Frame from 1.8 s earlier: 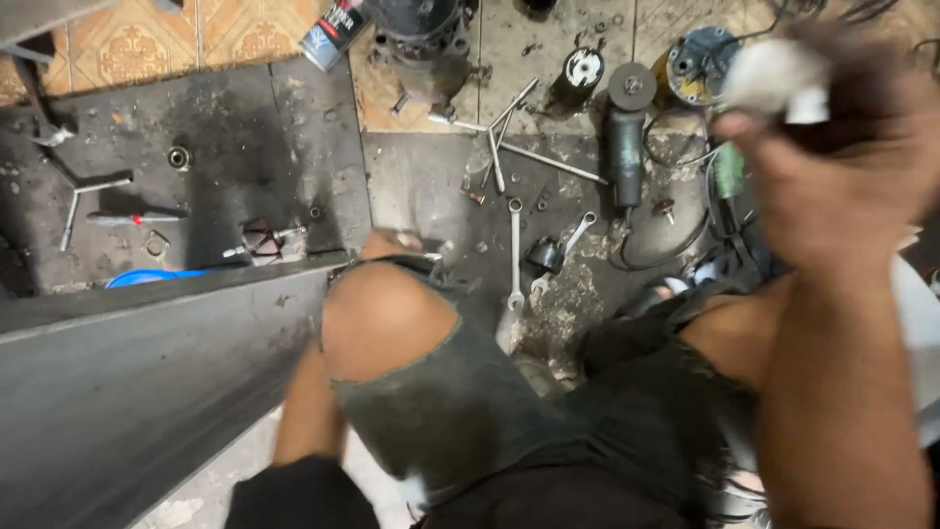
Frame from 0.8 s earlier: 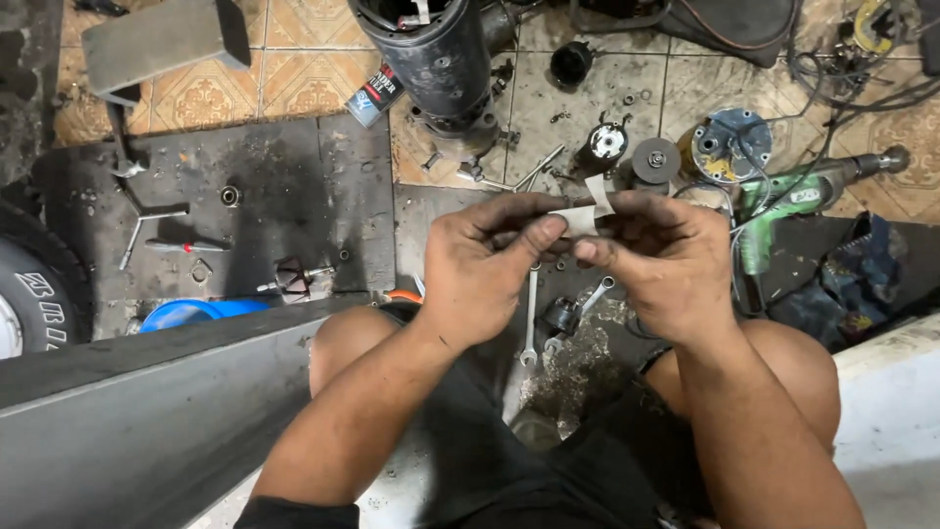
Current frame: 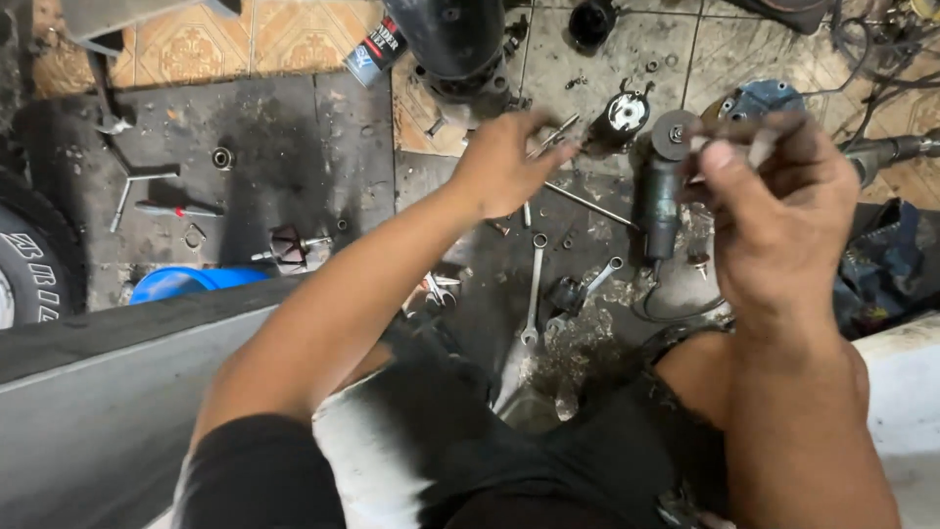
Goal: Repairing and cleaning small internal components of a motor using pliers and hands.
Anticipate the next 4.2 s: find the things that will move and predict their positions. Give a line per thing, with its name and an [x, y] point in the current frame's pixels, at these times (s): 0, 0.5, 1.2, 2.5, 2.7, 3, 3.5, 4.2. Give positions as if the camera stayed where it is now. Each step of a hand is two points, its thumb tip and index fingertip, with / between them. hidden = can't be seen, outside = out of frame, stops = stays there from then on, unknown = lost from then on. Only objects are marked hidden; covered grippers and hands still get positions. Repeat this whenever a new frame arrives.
small piece of whitish paper: [742, 147] [671, 126] [600, 154] [595, 150] [607, 146] [626, 142] [612, 143] [593, 147]
small copper bolt: [499, 228] [498, 203] [516, 199] [515, 202] [513, 214] [510, 232] [503, 266] hidden
left hand: [578, 149]/[565, 125] [499, 215]/[494, 214] [552, 190]/[553, 154] [514, 172]/[508, 138] [479, 194]/[478, 182] [485, 252]/[472, 248] [588, 158]/[582, 138] [583, 167]/[575, 147]
right hand: [714, 145]/[747, 132] [663, 144]/[666, 126] [609, 168]/[617, 153] [607, 158]/[609, 138] [607, 152]/[625, 147] [627, 150]/[654, 133] [603, 161]/[630, 133] [579, 180]/[604, 150]

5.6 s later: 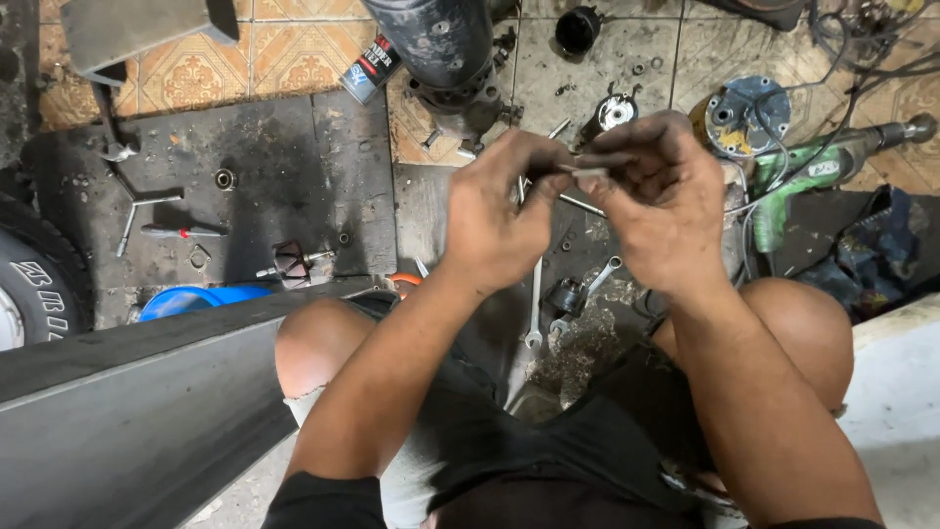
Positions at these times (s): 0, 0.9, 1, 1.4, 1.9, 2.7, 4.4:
small piece of whitish paper: [585, 169] [577, 172] [578, 174] [596, 160] [586, 166] [576, 164] [633, 158]
left hand: [565, 169]/[571, 167] [567, 174]/[550, 125] [567, 177]/[551, 138] [588, 189]/[592, 163] [574, 176]/[576, 154] [564, 174]/[566, 160] [448, 301]/[408, 289]
right hand: [580, 166]/[601, 142] [579, 178]/[592, 153] [578, 175]/[590, 153] [598, 169]/[614, 156] [581, 182]/[599, 151] [576, 172]/[589, 146] [615, 170]/[632, 148]

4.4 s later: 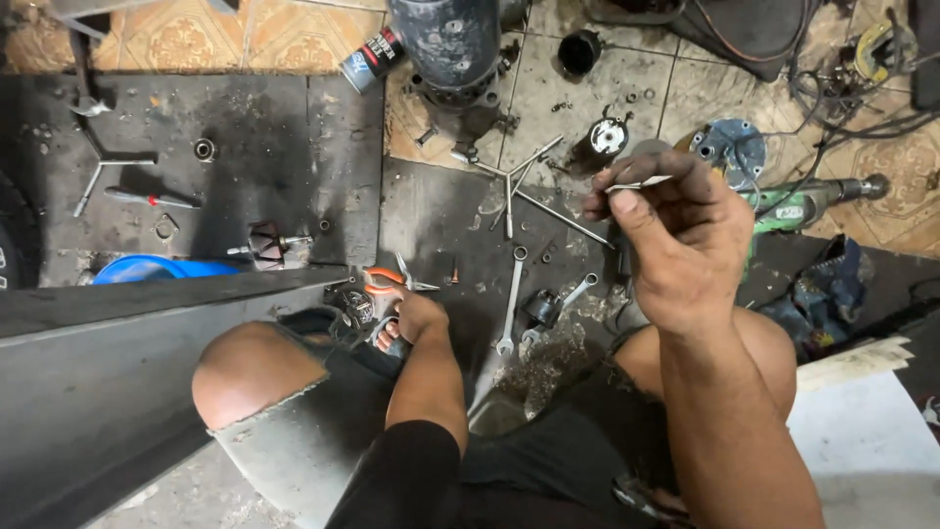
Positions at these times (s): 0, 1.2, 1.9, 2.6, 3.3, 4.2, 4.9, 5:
small piece of whitish paper: [637, 184] [668, 208] [657, 218] [655, 232] [671, 237] [585, 250] [628, 239] [620, 248]
black-handled metal scissors: hidden [619, 237] [612, 243] [620, 248] [606, 247] [517, 219] [607, 245] [604, 250]
left hand: [427, 302]/[389, 287] [623, 304]/[618, 218] [619, 308]/[616, 221] [629, 323]/[615, 222] [621, 317]/[612, 223] [570, 257]/[543, 211] [628, 312]/[605, 237] [627, 314]/[607, 237]
right hand: [619, 193]/[638, 175] [654, 221]/[682, 209] [648, 222]/[661, 215] [642, 237]/[658, 231] [663, 219]/[686, 230] [578, 268]/[590, 240] [628, 230]/[651, 233] [627, 230]/[651, 235]

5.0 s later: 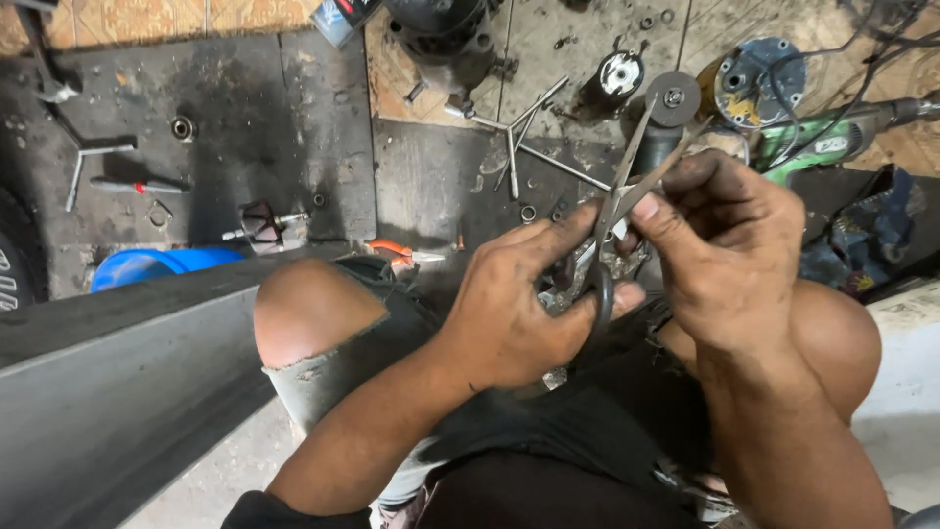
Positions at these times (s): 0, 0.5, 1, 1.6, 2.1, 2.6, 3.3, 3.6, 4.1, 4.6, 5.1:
small piece of whitish paper: [624, 217] [631, 221] [612, 238] [624, 233] [649, 201] [638, 206] [598, 210] [580, 205] [657, 181] [629, 173] [634, 189]
black-handled metal scissors: [605, 223] [607, 230] [598, 234] [607, 240] [609, 228] [605, 225] [493, 201] [505, 212] [579, 226] [591, 222] [599, 228]
left hand: [633, 297]/[608, 207] [633, 301]/[604, 214] [634, 296]/[600, 214] [625, 302]/[601, 216] [638, 292]/[602, 173] [630, 292]/[599, 201] [573, 244]/[532, 163] [559, 246]/[515, 166] [618, 285]/[572, 184] [631, 287]/[579, 193] [632, 296]/[596, 200]
right hand: [631, 196]/[660, 200] [638, 195]/[668, 184] [620, 206]/[638, 201] [623, 216]/[648, 211] [648, 206]/[669, 199] [628, 200]/[657, 201] [628, 216]/[611, 222] [593, 254]/[616, 232] [636, 210]/[660, 178] [616, 206]/[649, 174] [617, 209]/[650, 186]

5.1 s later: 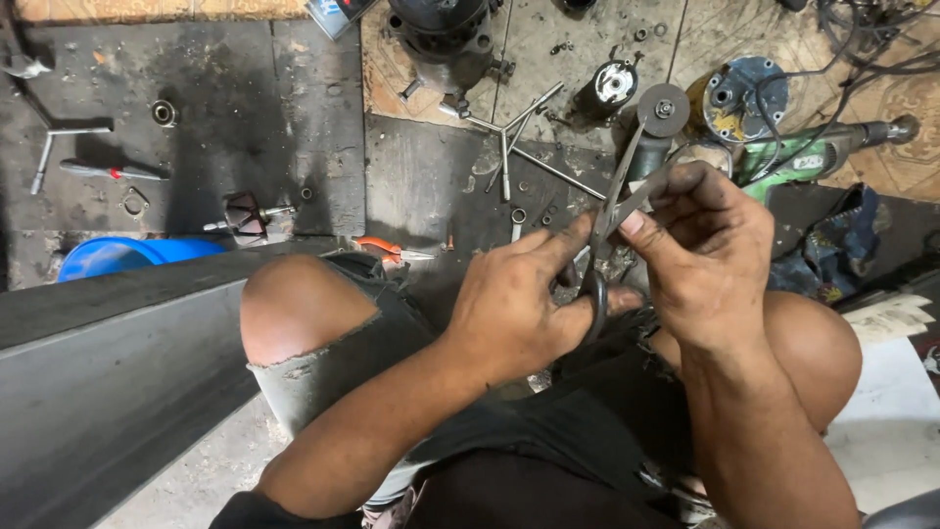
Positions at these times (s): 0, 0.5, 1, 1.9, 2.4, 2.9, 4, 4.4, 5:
small piece of whitish paper: [636, 195] [628, 201] [622, 209] [657, 185] [661, 194] [667, 189] [670, 197] [660, 204] [684, 198]
black-handled metal scissors: [601, 232] [595, 237] [592, 238] [596, 241] [597, 238] [604, 252] [608, 260] [611, 260] [624, 254]
left hand: [632, 300]/[597, 205] [637, 304]/[603, 211] [641, 307]/[593, 202] [609, 300]/[590, 219] [637, 311]/[595, 219] [617, 307]/[593, 238] [643, 325]/[591, 277] [646, 326]/[611, 268] [658, 337]/[628, 260]
right hand: [619, 214]/[651, 193] [615, 219]/[645, 202] [611, 225]/[641, 207] [637, 206]/[655, 189] [638, 210]/[656, 198] [643, 210]/[660, 201] [646, 213]/[685, 209] [635, 222]/[666, 217] [667, 223]/[685, 205]

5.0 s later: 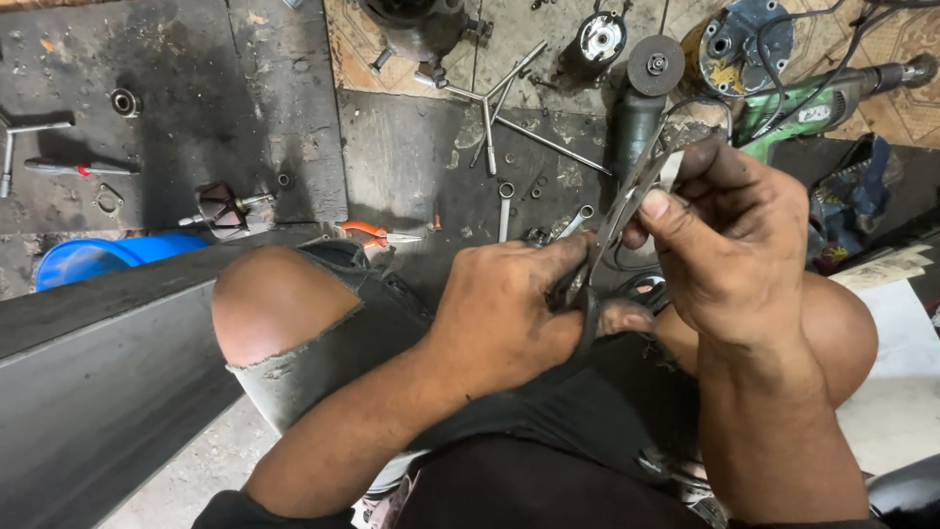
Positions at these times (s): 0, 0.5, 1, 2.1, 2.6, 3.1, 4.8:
small piece of whitish paper: [668, 172] [645, 190] [664, 169] [669, 199] [673, 152] [602, 191] hidden
black-handled metal scissors: [604, 238] [596, 239] [522, 194] [451, 221] hidden hidden [466, 213]
left hand: [641, 328]/[609, 242] [637, 324]/[606, 235] [580, 200]/[534, 176] [489, 250]/[451, 233] [555, 118]/[546, 100] [581, 198]/[590, 170] [469, 242]/[464, 236]
right hand: [649, 201]/[670, 179] [620, 220]/[638, 199] [643, 192]/[672, 176] [657, 220]/[698, 199] [656, 167]/[685, 147] [607, 189]/[616, 176] unknown

